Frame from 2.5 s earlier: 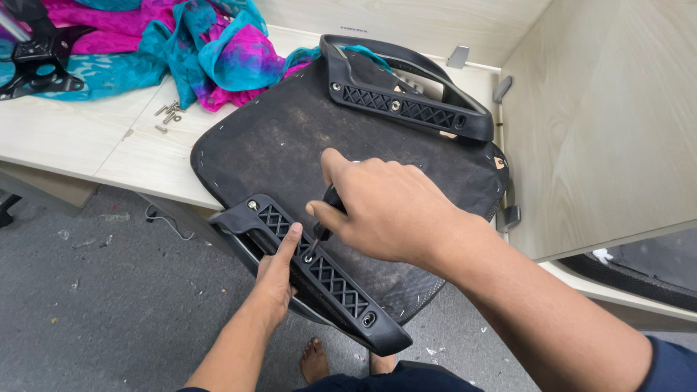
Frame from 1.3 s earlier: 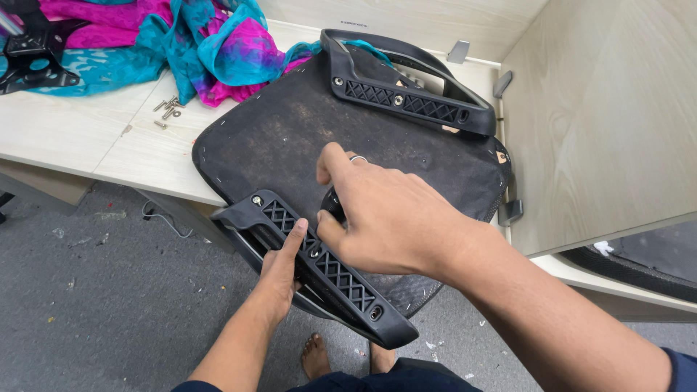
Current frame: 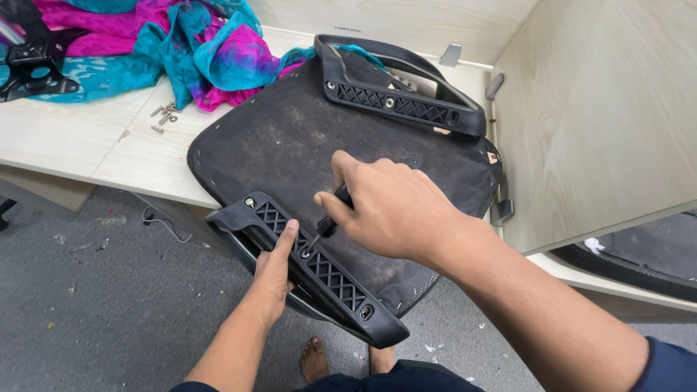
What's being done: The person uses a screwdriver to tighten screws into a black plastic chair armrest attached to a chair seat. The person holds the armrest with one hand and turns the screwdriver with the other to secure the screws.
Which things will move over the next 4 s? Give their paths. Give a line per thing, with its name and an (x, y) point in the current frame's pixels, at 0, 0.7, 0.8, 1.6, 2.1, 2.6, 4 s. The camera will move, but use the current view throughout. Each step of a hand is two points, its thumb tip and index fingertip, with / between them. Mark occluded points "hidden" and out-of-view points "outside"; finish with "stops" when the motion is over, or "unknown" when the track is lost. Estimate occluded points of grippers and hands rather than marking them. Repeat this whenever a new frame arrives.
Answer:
black-handled screwdriver: (333, 213) (321, 199) (318, 213) (313, 201) stops
left hand: (292, 222)/(298, 242) (299, 246)/(296, 240) (298, 248)/(297, 243) stops
right hand: (328, 201)/(351, 190) (309, 200)/(330, 182) (314, 196)/(339, 190) (305, 202)/(330, 189) (295, 203)/(313, 176) (298, 207)/(317, 187) (299, 215)/(319, 189)

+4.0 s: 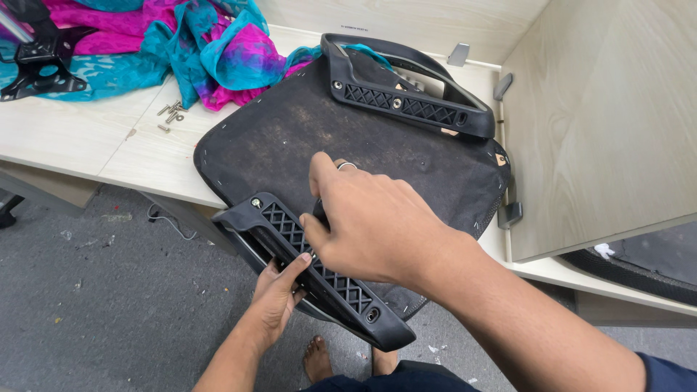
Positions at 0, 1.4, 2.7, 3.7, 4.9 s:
black-handled screwdriver: (319, 211) (308, 221) (304, 213) (299, 224) hidden
left hand: (308, 256)/(303, 248) (305, 257)/(302, 250) (317, 255)/(310, 244) (344, 242)/(338, 233) (351, 254)/(343, 260)
right hand: (307, 221)/(327, 195) (286, 216)/(326, 215) (298, 232)/(318, 204) (283, 238)/(317, 204) (322, 266)/(346, 253)

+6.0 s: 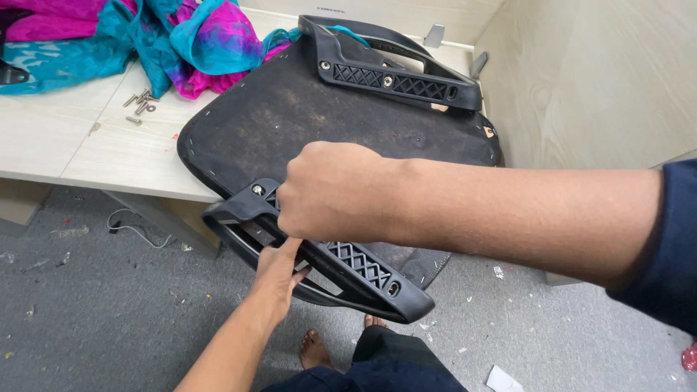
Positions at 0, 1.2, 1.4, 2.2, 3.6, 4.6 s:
left hand: (304, 225)/(310, 238) (318, 228)/(324, 240) (316, 228)/(322, 239) (323, 244)/(328, 242) (329, 230)/(324, 223) (328, 241)/(285, 226)
right hand: (323, 217)/(327, 213) (359, 218)/(362, 202) (352, 222)/(344, 216) (361, 246)/(366, 241) (384, 211)/(374, 210) (362, 213)/(357, 210)

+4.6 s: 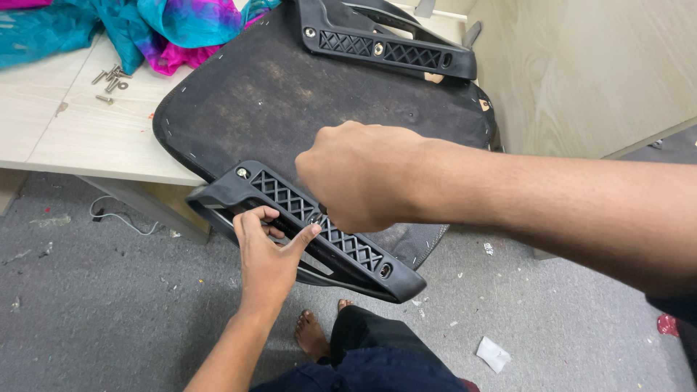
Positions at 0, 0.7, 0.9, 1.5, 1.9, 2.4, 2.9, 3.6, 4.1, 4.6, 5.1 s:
black-handled screwdriver: (323, 208) (326, 189) (330, 179) (335, 178) (322, 192) (321, 203) (325, 209) hidden hidden (327, 207) (355, 176)
left hand: (320, 230)/(276, 215) (328, 218)/(315, 213) (329, 219)/(314, 217) (330, 224)/(317, 218) (329, 228)/(319, 221) (329, 228)/(318, 220) (318, 231)/(315, 214) (301, 213)/(305, 223) (307, 217)/(305, 225) (305, 219)/(304, 227) (298, 216)/(295, 224)
right hand: (354, 200)/(349, 197) (333, 189)/(327, 165) (347, 194)/(331, 172) (346, 192)/(337, 179) (334, 201)/(343, 185) (324, 215)/(341, 189) (337, 206)/(365, 190) (334, 207)/(326, 204) (341, 206)/(333, 193) (352, 206)/(354, 196) (357, 191)/(369, 177)

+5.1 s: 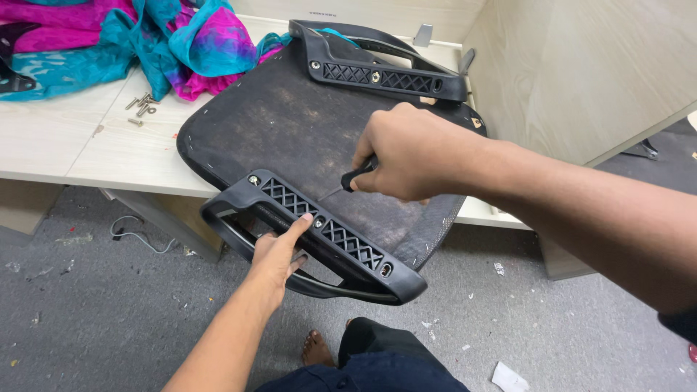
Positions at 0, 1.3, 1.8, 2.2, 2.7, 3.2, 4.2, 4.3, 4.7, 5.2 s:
black-handled screwdriver: (358, 174) (277, 132) (272, 120) (271, 120) (265, 121) (265, 125) (234, 125) (236, 119) (247, 122) (248, 124)
left hand: (308, 219)/(305, 229) (254, 174)/(269, 194) (258, 177)/(276, 196) (258, 180)/(274, 200) (257, 183)/(273, 204) (259, 185)/(276, 209) (264, 195)/(254, 230) (261, 194)/(238, 210) (267, 184)/(269, 177) (268, 190)/(269, 183)
right hand: (360, 187)/(371, 177) (279, 142)/(261, 102) (262, 132)/(253, 107) (277, 126)/(245, 95) (263, 120)/(251, 100) (261, 127)/(252, 103) (236, 114)/(251, 93) (235, 113)/(245, 96) (239, 114)/(254, 99) (239, 115)/(267, 103)

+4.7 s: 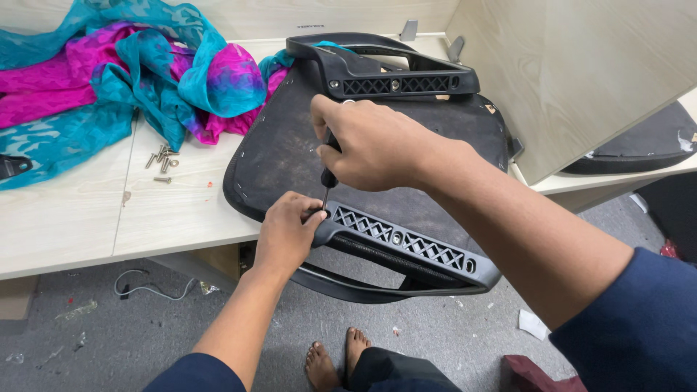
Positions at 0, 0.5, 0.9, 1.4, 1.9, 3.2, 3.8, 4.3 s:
left hand: (324, 212)/(321, 203) (321, 217)/(318, 209) (321, 218)/(317, 208) (325, 217)/(316, 206) (323, 214)/(322, 206) (319, 215)/(316, 208) (319, 219)/(316, 209) (333, 227)/(318, 201)
right hand: (324, 155)/(331, 137) (323, 156)/(343, 138) (332, 161)/(348, 141) (331, 162)/(330, 131) (314, 156)/(347, 142) (338, 170)/(344, 142) (347, 170)/(360, 147) (329, 148)/(345, 143)

